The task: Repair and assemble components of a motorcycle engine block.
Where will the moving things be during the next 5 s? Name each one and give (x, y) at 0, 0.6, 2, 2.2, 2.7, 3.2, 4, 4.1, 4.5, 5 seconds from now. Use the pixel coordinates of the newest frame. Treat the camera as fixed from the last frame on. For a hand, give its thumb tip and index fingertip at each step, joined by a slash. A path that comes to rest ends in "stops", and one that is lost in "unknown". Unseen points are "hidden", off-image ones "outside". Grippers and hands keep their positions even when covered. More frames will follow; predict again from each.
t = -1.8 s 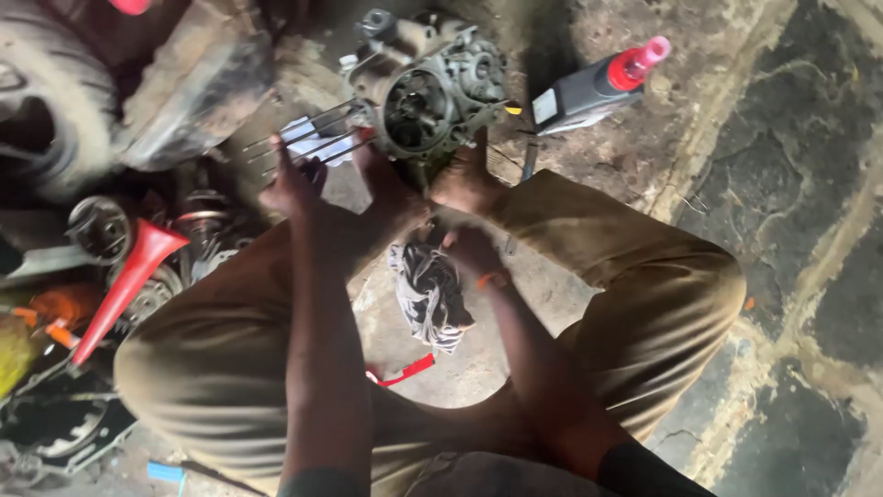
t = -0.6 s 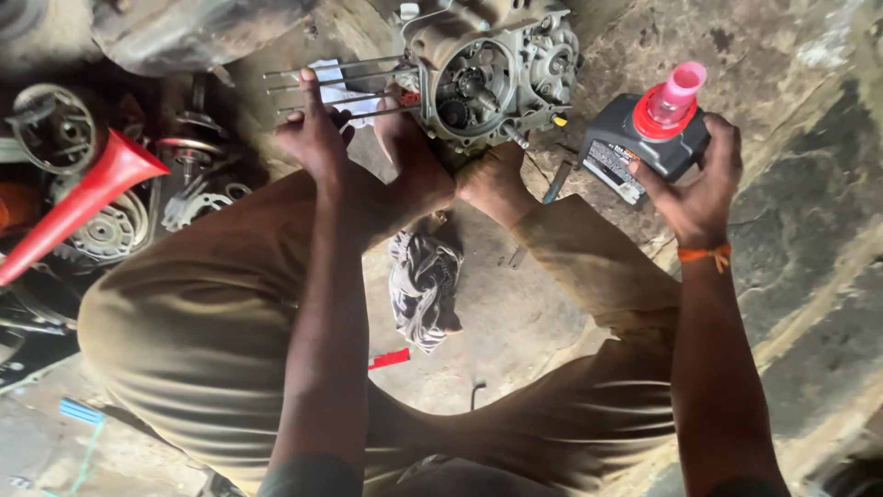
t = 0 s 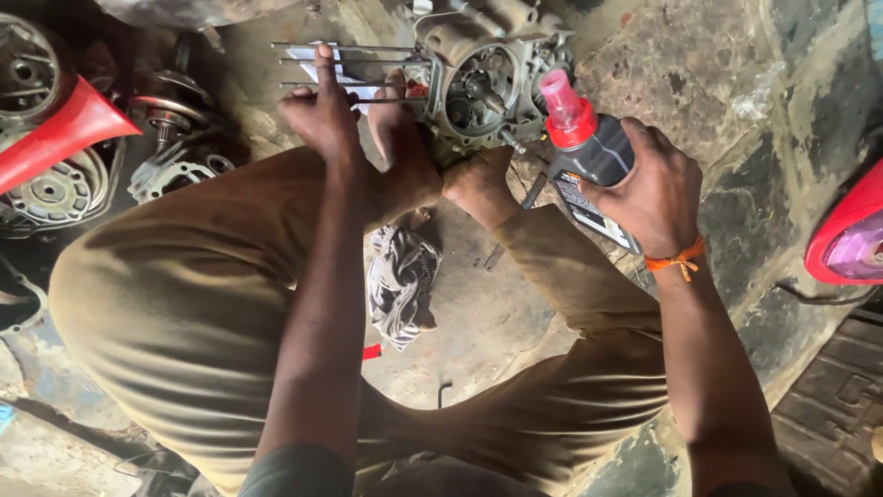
grey motor oil bottle with red spout: (597, 173) (586, 153) (584, 151) (584, 152) (587, 150) (584, 151) (588, 147) (587, 148) (585, 151) (586, 162)
small red rag: (415, 91) (415, 91) (415, 91) (415, 91) (415, 91) (428, 84) (405, 243) stops
dirty beige rag: hidden hidden hidden hidden (403, 194) (409, 173) stops
left hand: (323, 48)/(308, 86) (328, 46)/(311, 85) (428, 71)/(425, 73) (412, 69)/(417, 81) (410, 158)/(410, 143) (423, 82)/(416, 93) (498, 151)/(497, 160) (502, 157)/(507, 166) (505, 166)/(510, 161) (521, 164)/(525, 164)
right hand: (582, 183)/(623, 117) (576, 167)/(604, 100) (573, 159)/(601, 95) (576, 164)/(601, 98) (577, 157)/(604, 89) (573, 160)/(602, 88) (583, 164)/(603, 99) (581, 165)/(604, 99) (581, 168)/(599, 99) (580, 175)/(597, 104)

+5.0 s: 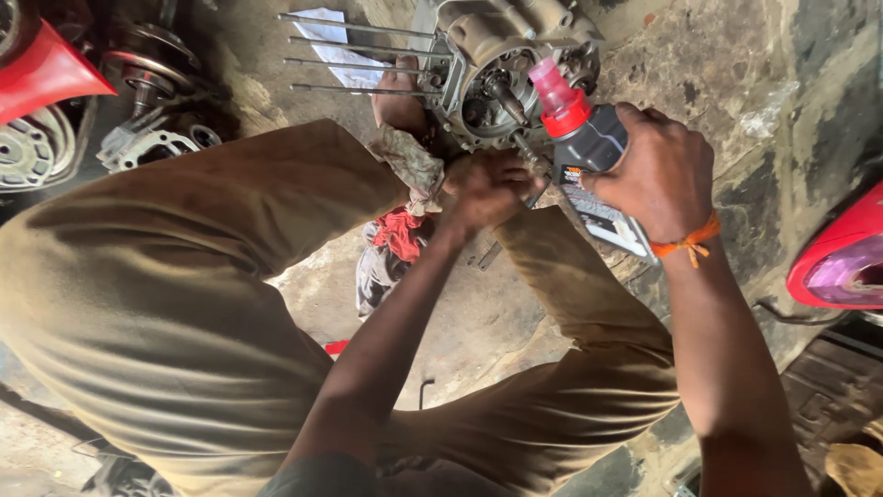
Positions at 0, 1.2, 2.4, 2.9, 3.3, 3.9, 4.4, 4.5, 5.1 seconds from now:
grey motor oil bottle with red spout: (599, 168) (533, 218) (534, 203) (532, 203) (535, 200) (534, 203) (527, 205) (526, 205) (514, 200)
left hand: (525, 161)/(528, 161) (510, 205)/(519, 179) (512, 194)/(526, 187) (510, 199)/(523, 183) (515, 199)/(527, 181) (512, 199)/(523, 181) (511, 201)/(518, 180) (511, 202)/(516, 179) (506, 208)/(496, 171)
right hand: (589, 181)/(617, 109) (504, 155)/(518, 60) (499, 103)/(487, 61) (490, 97)/(473, 65) (505, 85)/(476, 64) (514, 85)/(480, 63) (514, 87)/(482, 63) (512, 88)/(482, 64) (549, 90)/(523, 59)

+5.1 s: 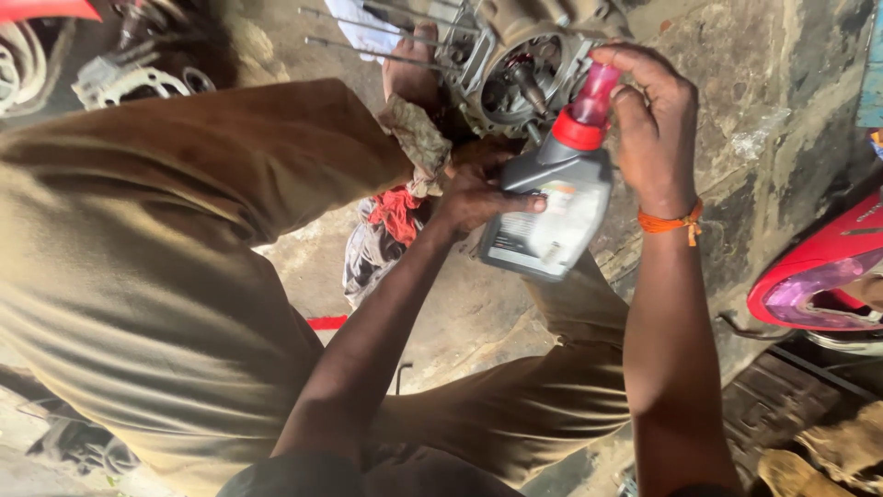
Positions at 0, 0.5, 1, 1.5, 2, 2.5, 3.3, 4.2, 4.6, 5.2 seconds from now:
grey motor oil bottle with red spout: (552, 200) (515, 252) (485, 316) stops
metal engine crankcase with long studs: (531, 64) (531, 64) (533, 68) (537, 76) (528, 71) (532, 73) (535, 75) (543, 76) stops
left hand: (538, 207)/(527, 167) (498, 283)/(487, 216) (458, 329)/(479, 288) (455, 328)/(476, 288) (452, 325)/(474, 283) (445, 341)/(471, 281) (436, 349)/(466, 283) (443, 334)/(467, 285) stops
right hand: (623, 94)/(602, 56) (627, 97)/(610, 77) (541, 119)/(553, 102) (567, 117)/(532, 148) (546, 99)/(532, 134) (554, 96)/(535, 133) (539, 97)/(543, 128) (540, 107)/(555, 133) (547, 103)/(539, 136) (550, 97)/(542, 135)

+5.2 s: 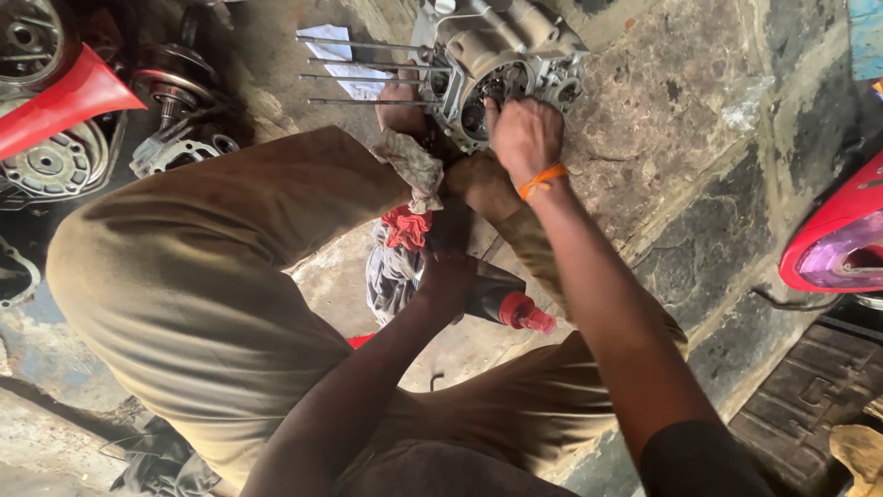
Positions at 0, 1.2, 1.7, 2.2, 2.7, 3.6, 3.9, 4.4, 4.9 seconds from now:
metal engine crankcase with long studs: (505, 75) (519, 71) (530, 69) (529, 69) (531, 72) (526, 76) (526, 73) (530, 65) (522, 73)
left hand: (453, 313)/(465, 265) (424, 96)/(417, 57) (436, 89)/(428, 51) (437, 58)/(431, 53) (418, 79)/(416, 61) (421, 101)/(424, 58) (418, 96)/(420, 63) (418, 98)/(412, 71) (404, 91)/(409, 87)
right hand: (498, 87)/(499, 121) (509, 102)/(522, 99) (516, 119)/(530, 108) (519, 120)/(535, 105) (525, 122)/(541, 113) (553, 124)/(551, 121) (557, 122)/(553, 123) (556, 110)/(553, 111) (554, 112)/(552, 113)

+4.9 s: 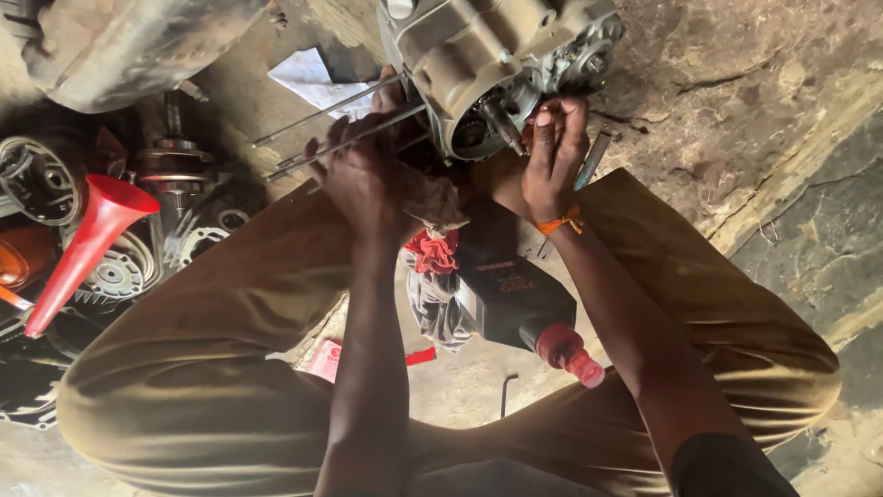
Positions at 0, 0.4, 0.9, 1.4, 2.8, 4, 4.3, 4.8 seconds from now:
grey motor oil bottle with red spout: (519, 302) (519, 302) (519, 302) (519, 302) (519, 302) (511, 289) (498, 267) (476, 275)
left hand: (368, 132)/(377, 120) (365, 134)/(374, 112) (381, 124)/(380, 106) (363, 134)/(352, 113) (365, 136)/(375, 106) (407, 114)/(383, 99) (402, 115)/(378, 90) (392, 122)/(380, 94)
right hand: (544, 113)/(546, 109) (550, 107)/(548, 105) (550, 110)/(550, 107) (552, 109)/(554, 104) (550, 104)/(553, 101) (547, 344)/(540, 290) (513, 317)/(534, 263) (468, 318)/(505, 255)

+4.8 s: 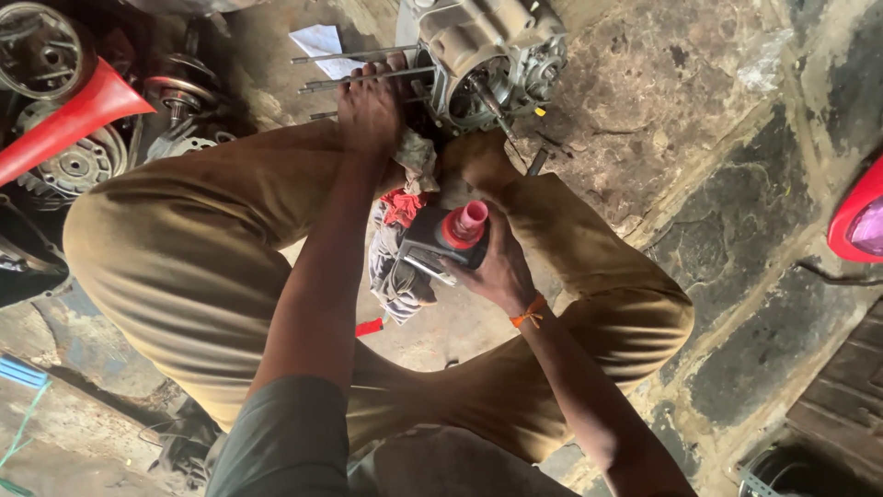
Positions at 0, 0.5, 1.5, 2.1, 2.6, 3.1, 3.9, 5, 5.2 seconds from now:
grey motor oil bottle with red spout: (444, 242) (441, 235) (430, 217) (429, 207) (459, 193) (479, 184) (491, 195) (505, 190) (512, 192)
metal engine crankcase with long studs: (490, 66) (489, 63) (477, 44) (487, 37) (465, 43) stops
left hand: (386, 91)/(377, 67) (391, 87)/(387, 71) (363, 42)/(360, 62) (390, 58)/(376, 61) (422, 107)/(410, 106) (467, 188)/(464, 180) (478, 204)/(492, 210) (487, 202)/(504, 212) (494, 201)/(514, 214)
right hand: (444, 262)/(486, 202) (439, 254)/(478, 185) (422, 217)/(459, 147) (422, 203)/(447, 128) (452, 170)/(522, 83) (472, 144)/(503, 39) (474, 135)/(491, 36) (474, 133)/(475, 40) (479, 133)/(476, 43)

